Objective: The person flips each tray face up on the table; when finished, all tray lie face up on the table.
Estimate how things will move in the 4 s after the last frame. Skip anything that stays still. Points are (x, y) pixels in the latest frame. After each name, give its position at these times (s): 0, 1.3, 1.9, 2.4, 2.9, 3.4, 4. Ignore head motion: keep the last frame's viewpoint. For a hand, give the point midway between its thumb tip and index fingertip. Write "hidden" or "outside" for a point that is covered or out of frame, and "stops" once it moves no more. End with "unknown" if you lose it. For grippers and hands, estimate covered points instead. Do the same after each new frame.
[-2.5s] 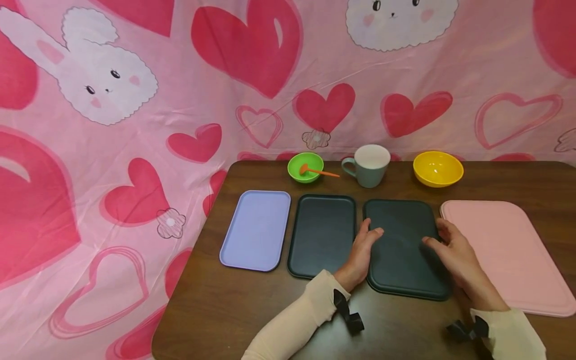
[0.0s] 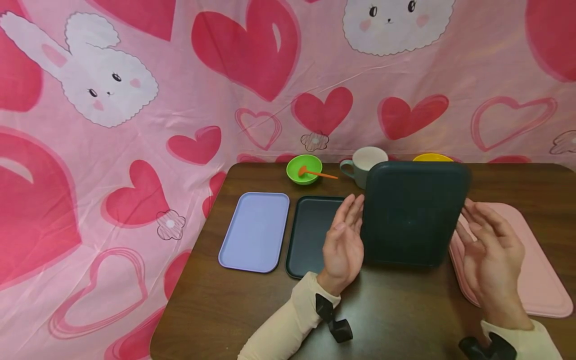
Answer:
large dark green tray: (413, 215) (413, 234) (412, 231) (412, 231) (410, 232) (406, 232) (406, 237)
left hand: (351, 209) (360, 225) (358, 222) (358, 220) (354, 213) (349, 211) (352, 218)
right hand: (481, 213) (481, 225) (471, 223) (467, 223) (462, 222) (460, 219) (456, 225)

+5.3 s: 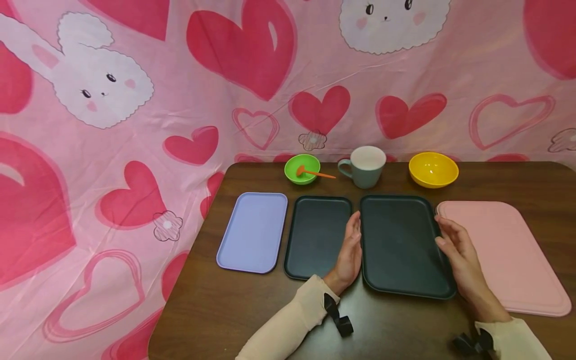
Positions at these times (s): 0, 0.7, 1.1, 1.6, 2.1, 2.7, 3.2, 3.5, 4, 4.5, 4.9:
left hand: (361, 224) (368, 225) (369, 225) (370, 224) (374, 223) (419, 228) (461, 237) (470, 237) (474, 240) unknown
right hand: (442, 230) (438, 232) (434, 231) (434, 228) (455, 223) (516, 218) (565, 223) (572, 230) (567, 235) (555, 235) (544, 230)

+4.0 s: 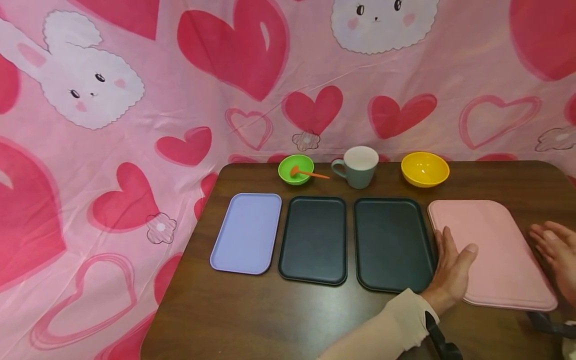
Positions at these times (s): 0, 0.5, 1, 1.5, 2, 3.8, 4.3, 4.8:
pink tray: (489, 253) (489, 253) (492, 251) (493, 248) (502, 238) stops
right hand: (553, 232) (542, 232) (531, 228) unknown

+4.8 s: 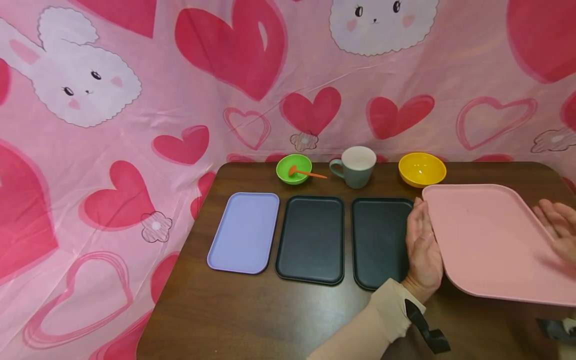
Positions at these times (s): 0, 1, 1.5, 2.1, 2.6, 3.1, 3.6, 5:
pink tray: (498, 241) (501, 246) (494, 245) (497, 250) (493, 250) (491, 250) (487, 250) (484, 252)
left hand: (433, 219) (447, 224) (446, 224) (459, 231) (461, 234) (463, 233) (462, 231) (466, 226)
right hand: (570, 211) (552, 226) (551, 223) (543, 227) stops

